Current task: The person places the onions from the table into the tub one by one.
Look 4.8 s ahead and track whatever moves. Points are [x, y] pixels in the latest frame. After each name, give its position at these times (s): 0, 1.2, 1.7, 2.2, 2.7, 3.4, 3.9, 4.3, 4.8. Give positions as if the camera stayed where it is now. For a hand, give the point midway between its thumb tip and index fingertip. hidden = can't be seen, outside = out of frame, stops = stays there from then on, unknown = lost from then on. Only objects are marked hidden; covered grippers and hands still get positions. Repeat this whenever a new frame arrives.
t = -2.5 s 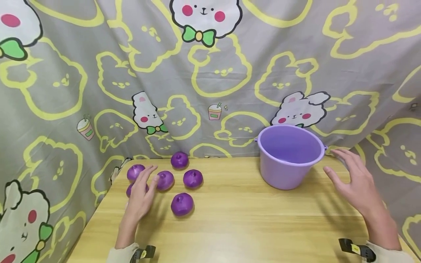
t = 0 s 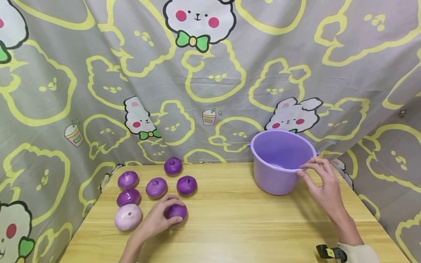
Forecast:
lavender plastic tub: [282, 162] [260, 167] [251, 171] [242, 176] [231, 183] [223, 191] [222, 194] stops
right hand: [303, 173] [284, 180] [275, 184] [266, 191] [254, 199] [246, 211] [247, 216] [248, 214] [254, 212]

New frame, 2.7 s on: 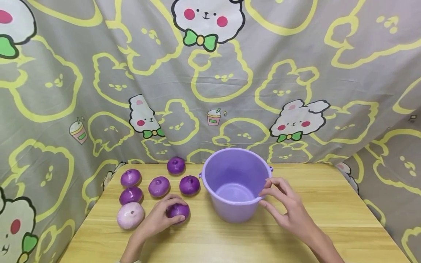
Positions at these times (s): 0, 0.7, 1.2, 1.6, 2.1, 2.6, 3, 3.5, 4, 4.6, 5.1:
lavender plastic tub: [236, 185] [228, 192] [228, 196] stops
right hand: [260, 202] [252, 213] [253, 218] [254, 217] [259, 214] [259, 216] [260, 215] stops

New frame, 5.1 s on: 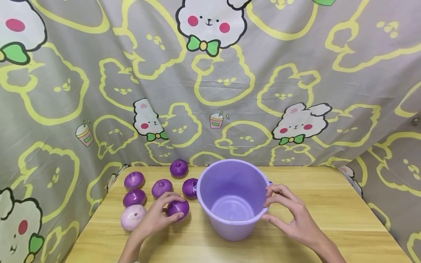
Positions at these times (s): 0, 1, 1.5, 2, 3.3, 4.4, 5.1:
purple onion with pale underside: [178, 210] [174, 203] [174, 196] [170, 185] [170, 180] [171, 176] [177, 177]
left hand: [184, 210] [179, 203] [178, 195] [173, 185] [173, 181] [172, 179] [179, 180]
right hand: [265, 215] [265, 215] [265, 215] [264, 216] [266, 223] stops

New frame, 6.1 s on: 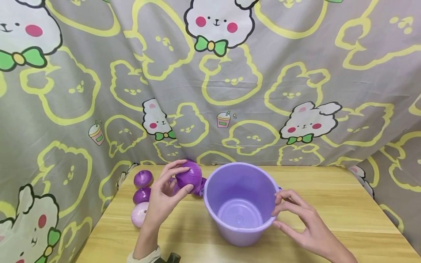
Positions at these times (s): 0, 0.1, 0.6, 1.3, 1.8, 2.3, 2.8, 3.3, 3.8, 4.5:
purple onion with pale underside: [188, 176] [188, 176] [189, 176] [192, 177] [200, 180] [205, 183] [210, 185] [215, 188] [221, 189] [224, 192]
left hand: [189, 180] [190, 180] [191, 180] [194, 181] [201, 184] [206, 186] [212, 189] [219, 193] [223, 196] [227, 198]

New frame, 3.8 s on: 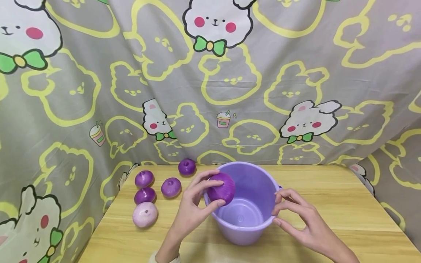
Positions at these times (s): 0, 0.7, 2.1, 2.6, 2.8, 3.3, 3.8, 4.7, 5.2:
purple onion with pale underside: [220, 188] [223, 191] [228, 213] stops
left hand: [223, 195] [227, 197] [219, 192] [203, 181] [198, 177] [194, 175] [195, 176] [201, 178] [203, 180]

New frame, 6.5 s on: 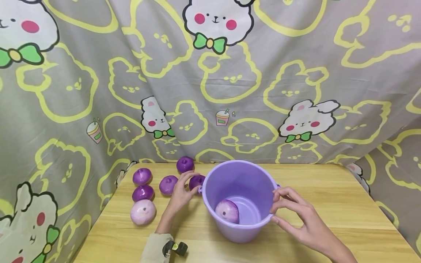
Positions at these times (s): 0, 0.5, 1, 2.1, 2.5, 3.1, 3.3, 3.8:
dark purple onion: [197, 183] [196, 183] [196, 184] [196, 186] [196, 186] [194, 182] [192, 180] [188, 174]
left hand: [199, 182] [199, 185] [200, 186] [200, 187] [200, 187] [196, 183] [194, 182] [189, 178]

